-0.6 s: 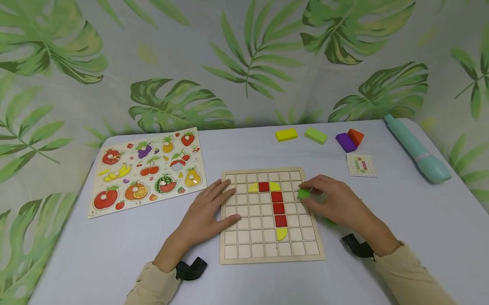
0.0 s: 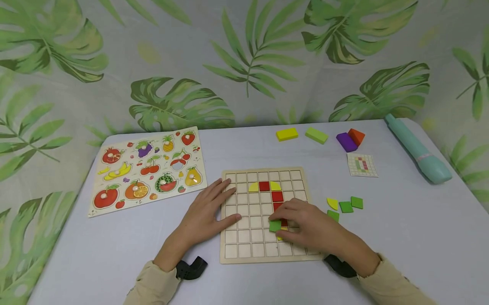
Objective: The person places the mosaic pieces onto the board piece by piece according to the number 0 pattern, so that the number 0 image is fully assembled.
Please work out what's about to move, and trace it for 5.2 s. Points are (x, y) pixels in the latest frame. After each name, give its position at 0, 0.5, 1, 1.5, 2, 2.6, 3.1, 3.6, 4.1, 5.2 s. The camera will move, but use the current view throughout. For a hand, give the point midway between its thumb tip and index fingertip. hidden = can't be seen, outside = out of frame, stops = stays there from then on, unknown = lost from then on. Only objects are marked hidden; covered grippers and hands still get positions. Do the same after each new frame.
green square mosaic tile: (275, 226) (270, 235) stops
yellow quarter-circle mosaic tile: (332, 203) (332, 203) (332, 203) (332, 203) (332, 202) (317, 198) (286, 210) (261, 228) (258, 234) (258, 234)
right hand: (276, 227) (271, 237) (286, 222) (324, 203) (330, 204) (317, 201) (286, 212) (262, 230) (257, 236) (296, 213)

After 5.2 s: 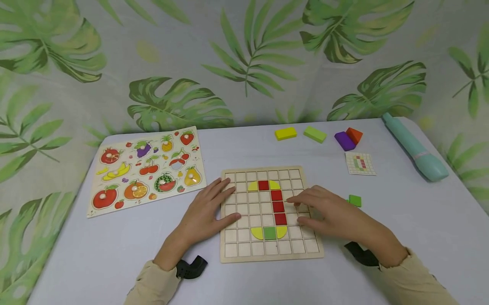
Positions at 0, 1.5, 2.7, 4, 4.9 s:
green square mosaic tile: hidden (310, 209) (256, 221) stops
right hand: (295, 212) (310, 210) (257, 222) (324, 206) (346, 206)

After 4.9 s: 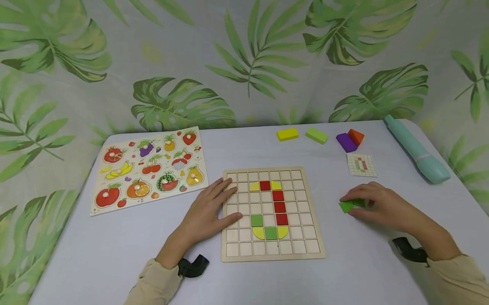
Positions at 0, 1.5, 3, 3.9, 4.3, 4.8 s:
green square mosaic tile: (346, 206) (267, 205) (256, 208) stops
green square mosaic tile: (358, 202) (358, 202) hidden (360, 201) (351, 198) (320, 188)
right hand: (347, 207) (267, 206) (308, 196) (359, 203) (351, 199) (322, 189)

